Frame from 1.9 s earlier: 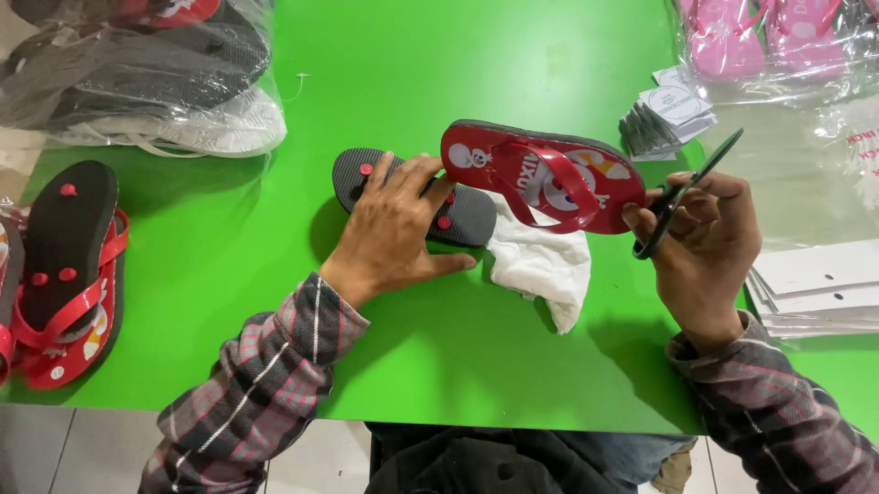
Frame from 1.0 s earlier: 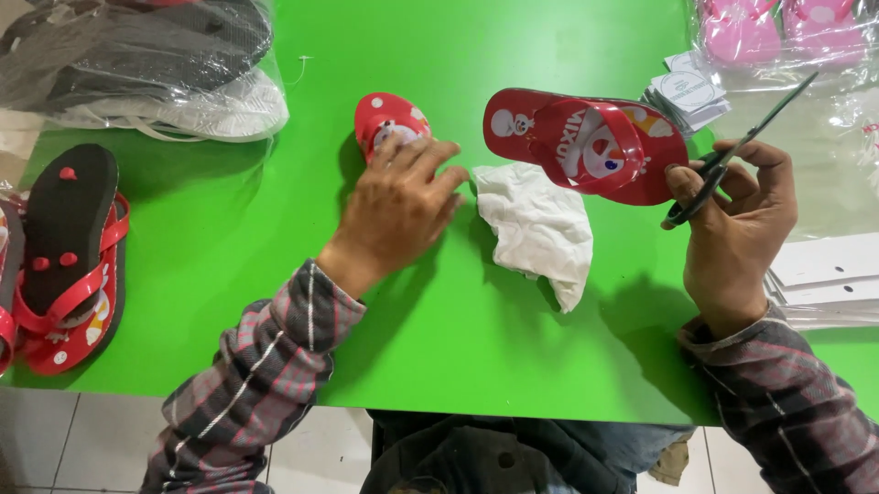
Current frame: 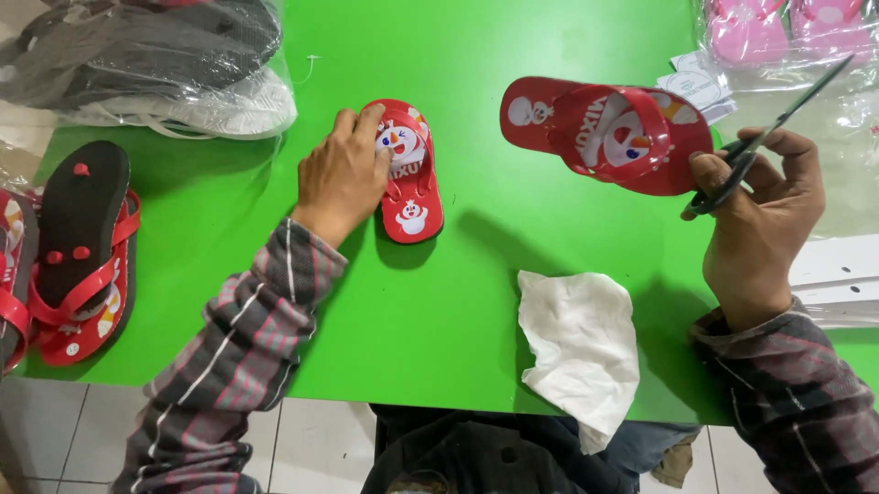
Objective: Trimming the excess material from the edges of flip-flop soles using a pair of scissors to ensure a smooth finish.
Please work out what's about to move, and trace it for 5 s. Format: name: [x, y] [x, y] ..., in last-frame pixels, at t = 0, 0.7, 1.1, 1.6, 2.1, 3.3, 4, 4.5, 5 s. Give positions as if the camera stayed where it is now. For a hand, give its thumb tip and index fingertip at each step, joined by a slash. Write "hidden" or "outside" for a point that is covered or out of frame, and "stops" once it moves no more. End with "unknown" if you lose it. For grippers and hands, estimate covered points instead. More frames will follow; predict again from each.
red snowman flip-flop: [606, 133] [635, 114] [618, 124] [599, 139] [521, 186] [468, 190] [478, 198] stops
red snowman flip-flop: [405, 170] [530, 171] [518, 171] stops
black-handled scissors: [758, 145] [800, 137] [782, 136] [759, 144] [633, 229] [583, 256] [576, 260] stops
crumpled white cloth: [582, 349] [582, 349] [565, 342] [315, 194] [307, 183] stops
left hand: [386, 148]/[378, 111] [536, 169]/[508, 107] [550, 357]/[581, 339] [297, 238]/[324, 179] [483, 181]/[465, 155] [409, 166]/[422, 153] [416, 177]/[433, 157] stops
right hand: [700, 160]/[751, 144] [739, 145]/[784, 134] [722, 153]/[763, 136] [701, 162]/[741, 142] [600, 243]/[636, 204] [581, 287]/[595, 248] [573, 284]/[583, 247] [566, 281]/[581, 249] [572, 286]/[584, 246]

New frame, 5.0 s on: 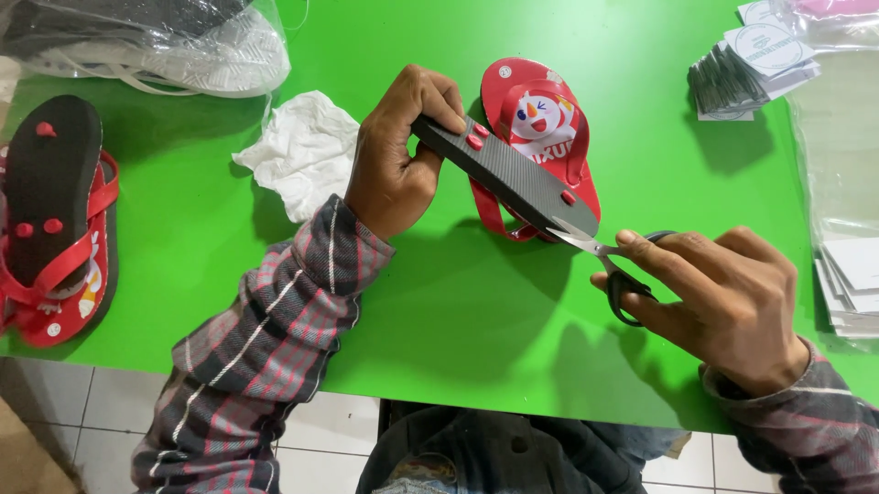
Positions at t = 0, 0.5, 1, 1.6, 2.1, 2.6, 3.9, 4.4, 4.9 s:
red snowman flip-flop: [507, 176] [507, 177] [509, 179] [515, 180] [514, 181] [515, 182] [515, 198] [514, 195] [496, 190]
black-handled scissors: [607, 255] [606, 259] [605, 256] [611, 255] [608, 256] [607, 253] [615, 240] [617, 232] [600, 267]
left hand: [428, 149]/[450, 132] [425, 150]/[449, 132] [430, 153]/[452, 135] [434, 155]/[457, 139] [430, 158]/[455, 140] [436, 156]/[460, 140] [440, 169]/[450, 150] [448, 168]/[453, 134] [431, 147]/[452, 134]
right hand: [602, 281]/[622, 238] [603, 283]/[618, 245] [599, 284]/[620, 241] [610, 284]/[630, 239] [614, 285]/[625, 245] [606, 282]/[622, 241] [622, 270]/[640, 226] [626, 264]/[642, 222] [590, 307]/[609, 256]

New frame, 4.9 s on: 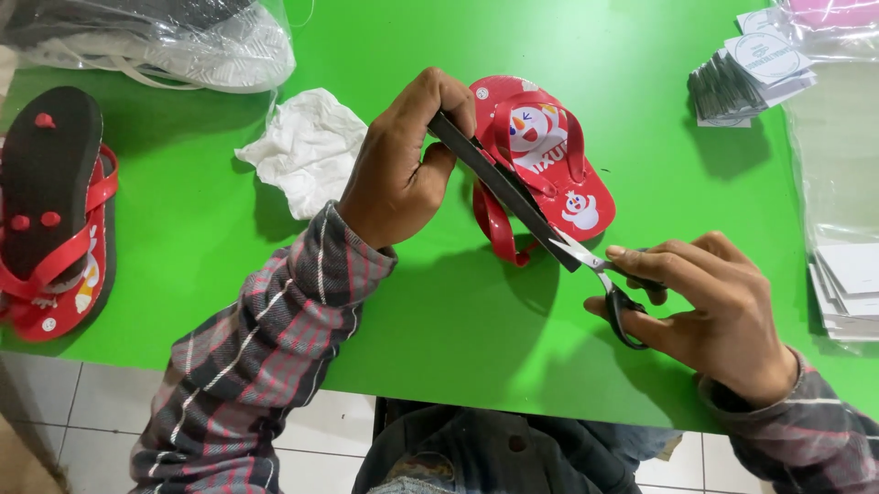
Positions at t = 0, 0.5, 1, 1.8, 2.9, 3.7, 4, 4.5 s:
black-handled scissors: [603, 269] [603, 269] [603, 269] [601, 266] [598, 267] [596, 265] [592, 260] [589, 257]
left hand: [440, 146]/[463, 134] [496, 172]/[469, 133] [493, 175]/[467, 135] [497, 182]/[468, 143] [496, 189]/[470, 150] stops
right hand: [592, 309]/[612, 258] [592, 307]/[614, 260] [590, 315]/[612, 261] [587, 309]/[608, 258] [589, 300]/[606, 260] [586, 299]/[605, 258] stops

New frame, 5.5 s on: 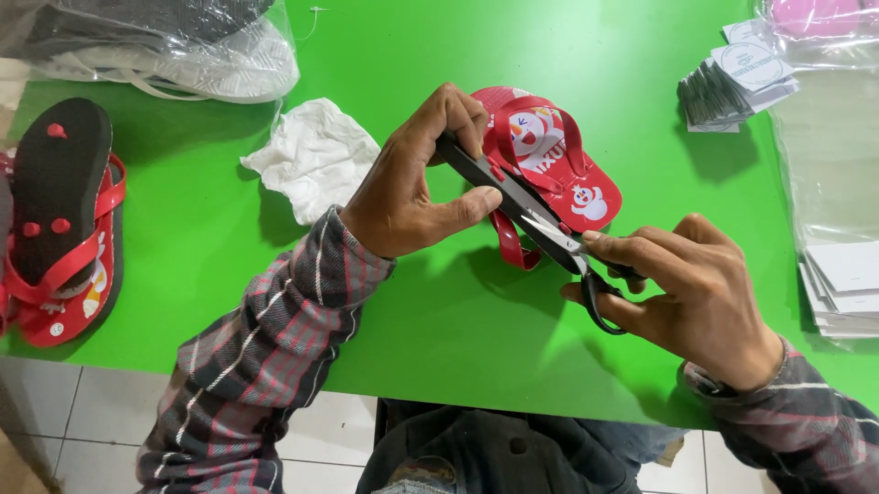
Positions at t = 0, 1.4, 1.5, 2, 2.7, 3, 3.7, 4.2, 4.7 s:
left hand: [493, 194]/[468, 156] [493, 194]/[468, 156] [494, 193]/[469, 156] [497, 195]/[472, 158] [501, 196]/[475, 160] [501, 196]/[475, 161] [506, 197]/[487, 165] [510, 199]/[493, 169] [508, 200]/[496, 172]
right hand: [569, 291]/[587, 242] [570, 288]/[583, 239] [571, 283]/[581, 233] [564, 280]/[578, 240] [571, 281]/[583, 237] [578, 278]/[581, 240] [619, 306]/[600, 233] [601, 287]/[589, 226] [600, 283]/[586, 228]

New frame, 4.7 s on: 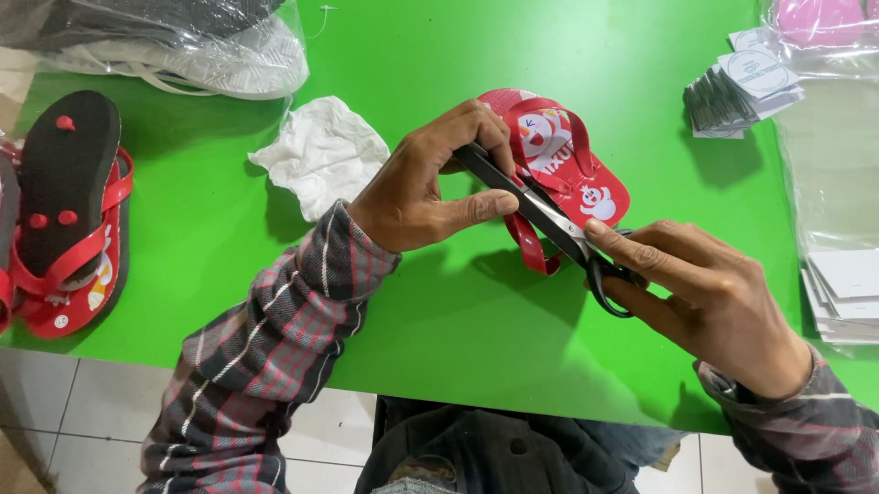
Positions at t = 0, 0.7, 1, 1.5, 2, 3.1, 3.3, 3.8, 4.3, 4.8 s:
black-handled scissors: [584, 240] [584, 239] [587, 236] [585, 238] [584, 235] [582, 236] [579, 233] [577, 233] [571, 229] [567, 229]
left hand: [520, 201]/[508, 173] [519, 203]/[510, 177] [522, 207]/[514, 180] [520, 207]/[513, 181] [524, 212]/[515, 184] [524, 212]/[518, 188] [527, 216]/[518, 188] [526, 216]/[519, 189] [526, 219]/[519, 191] [527, 224]/[518, 192]
right hand: [607, 286]/[595, 231] [604, 282]/[593, 230] [609, 289]/[599, 226] [606, 280]/[593, 231] [605, 278]/[591, 227] [606, 283]/[593, 230] [604, 277]/[587, 225] [601, 282]/[586, 225] [599, 276]/[582, 219] [591, 273]/[576, 216]

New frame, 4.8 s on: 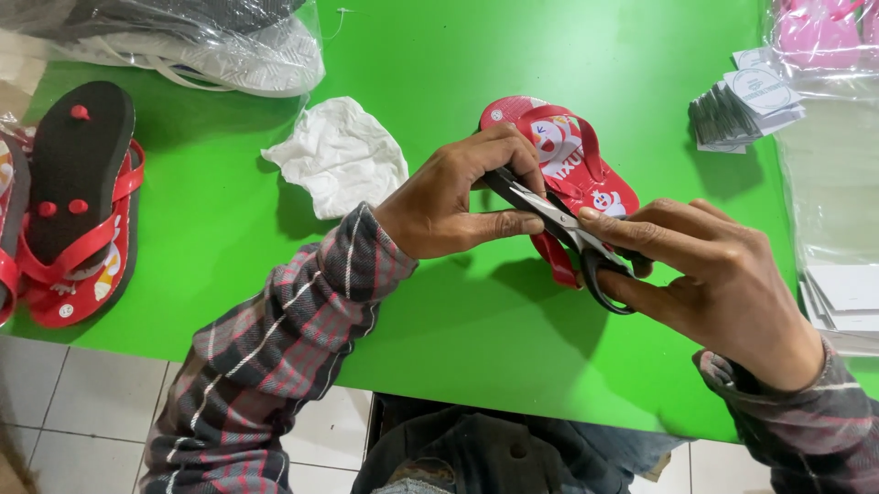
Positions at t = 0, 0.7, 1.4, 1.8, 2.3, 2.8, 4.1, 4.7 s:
red snowman flip-flop: [544, 221] [544, 224] [551, 182] [543, 210] [526, 254] [531, 248] [516, 243] [508, 237]
black-handled scissors: [580, 235] [577, 232] [682, 212] [659, 240] [610, 254] [637, 251] [613, 312] [609, 308]
left hand: [544, 227]/[535, 196] [545, 230]/[533, 198] [501, 146]/[496, 134] [506, 206]/[495, 165] [503, 285]/[516, 226] [560, 308]/[551, 226] [524, 245]/[548, 240] [524, 235]/[540, 238]
right hand: [601, 278]/[589, 221] [606, 275]/[591, 221] [657, 256]/[695, 184] [636, 267]/[669, 215] [611, 290]/[616, 235] [639, 291]/[648, 242] [634, 338]/[627, 297] [622, 329]/[620, 294]

